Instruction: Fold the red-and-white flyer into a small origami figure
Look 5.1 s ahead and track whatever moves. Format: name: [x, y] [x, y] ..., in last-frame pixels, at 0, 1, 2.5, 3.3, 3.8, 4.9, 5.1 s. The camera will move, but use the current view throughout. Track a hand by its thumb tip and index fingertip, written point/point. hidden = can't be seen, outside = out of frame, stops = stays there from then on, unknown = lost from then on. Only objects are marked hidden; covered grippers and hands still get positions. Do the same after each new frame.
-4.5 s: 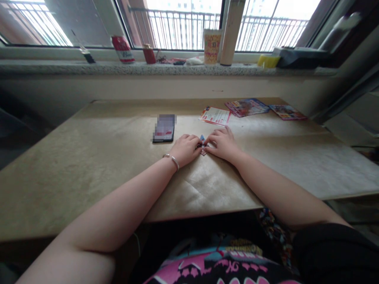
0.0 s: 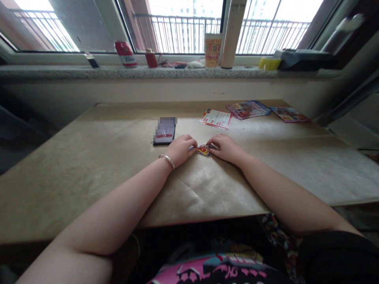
right hand: [209, 150]/[207, 147] [206, 149]/[206, 150] [216, 150]/[216, 151] [214, 149]/[218, 152] [212, 150]/[209, 148] [212, 151]/[210, 152] [213, 152]/[210, 153]

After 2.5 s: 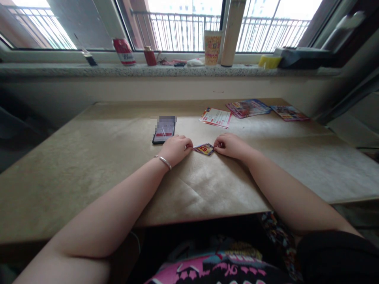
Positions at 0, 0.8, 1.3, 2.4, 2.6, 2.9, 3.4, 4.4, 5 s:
left hand: [191, 148]/[191, 149] [198, 150]/[199, 144] [195, 145]/[195, 144] [195, 151]/[199, 151] [195, 152]/[199, 153] [194, 153]/[201, 155] [196, 151]/[201, 152] [200, 153]/[202, 150] [201, 154]/[198, 146]
right hand: [215, 149]/[215, 150] [214, 148]/[218, 151] [212, 148]/[209, 147] [212, 150]/[210, 150] [213, 151]/[210, 151] [213, 152]/[210, 153] [208, 152]/[214, 151] [206, 155]/[205, 151] [207, 155]/[203, 147]

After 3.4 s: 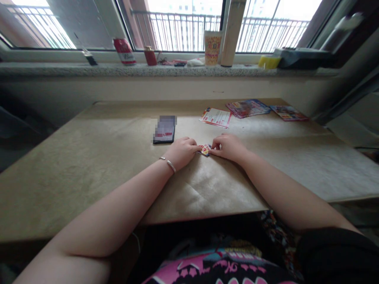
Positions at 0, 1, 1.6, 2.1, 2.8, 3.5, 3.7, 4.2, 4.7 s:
left hand: [197, 151]/[201, 151] [200, 153]/[202, 150] [201, 153]/[199, 146] [201, 154]/[197, 144] [198, 149]/[195, 143] [195, 145]/[195, 147] [195, 145]/[196, 145] [195, 151]/[198, 152] [196, 150]/[198, 149]
right hand: [209, 151]/[214, 150] [206, 154]/[205, 150] [207, 154]/[203, 147] [207, 156]/[202, 148] [209, 156]/[203, 147] [211, 147]/[209, 147] [211, 146]/[209, 147] [209, 152]/[209, 153] [209, 152]/[207, 146]

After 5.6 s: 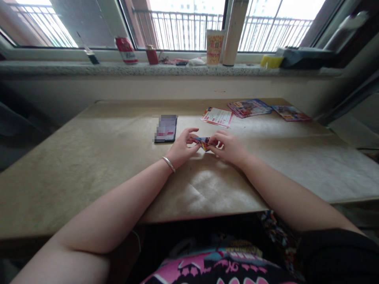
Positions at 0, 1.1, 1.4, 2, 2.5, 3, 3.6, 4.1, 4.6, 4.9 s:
left hand: [202, 146]/[199, 131] [204, 146]/[199, 136] [202, 143]/[205, 136] [203, 144]/[208, 133] [204, 146]/[206, 139] [204, 143]/[202, 143] [205, 143]/[204, 144] [204, 138]/[198, 141] [204, 136]/[198, 139] [207, 147]/[203, 142]
right hand: [209, 147]/[210, 147] [206, 144]/[209, 142] [207, 143]/[211, 141] [208, 142]/[212, 141] [206, 143]/[209, 144] [201, 149]/[204, 146] [204, 145]/[206, 147] [204, 148]/[205, 149] [202, 146]/[205, 147] [205, 144]/[209, 147]

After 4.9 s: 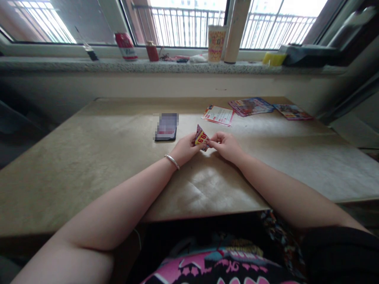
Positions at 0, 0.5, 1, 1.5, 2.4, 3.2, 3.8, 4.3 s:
folded red-and-white flyer: [202, 139] [203, 138] [201, 142] [202, 142] [208, 138] [212, 139] stops
left hand: [208, 145]/[205, 141] [203, 138]/[204, 143] [201, 137]/[201, 139] [204, 136]/[201, 140] [203, 143]/[204, 139] [209, 156]/[214, 148] stops
right hand: [206, 143]/[210, 146] [205, 143]/[211, 145] [199, 151]/[203, 146] [198, 153]/[200, 154] [210, 140]/[211, 146] [217, 140]/[219, 139] [216, 140]/[209, 134] [216, 140]/[212, 129]

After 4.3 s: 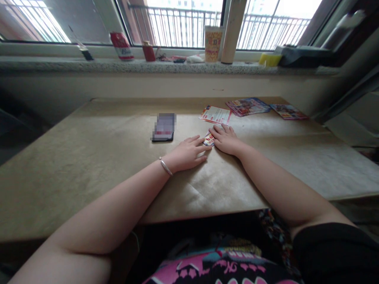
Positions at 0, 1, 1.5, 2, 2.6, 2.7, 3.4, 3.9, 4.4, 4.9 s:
left hand: [207, 158]/[212, 149] [205, 156]/[208, 145] [202, 147]/[197, 148] [201, 146]/[200, 140] [197, 145]/[199, 142] [197, 145]/[199, 143] [197, 146]/[200, 149] [196, 148]/[201, 149] [195, 150]/[200, 149] [198, 152]/[204, 149]
right hand: [213, 140]/[209, 130] [213, 139]/[211, 135] [207, 145]/[207, 140] [206, 148]/[206, 139] [208, 144]/[208, 144] [208, 144]/[208, 144] [211, 147]/[206, 148] [214, 147]/[206, 148] [216, 147]/[209, 149] [216, 145]/[208, 145]

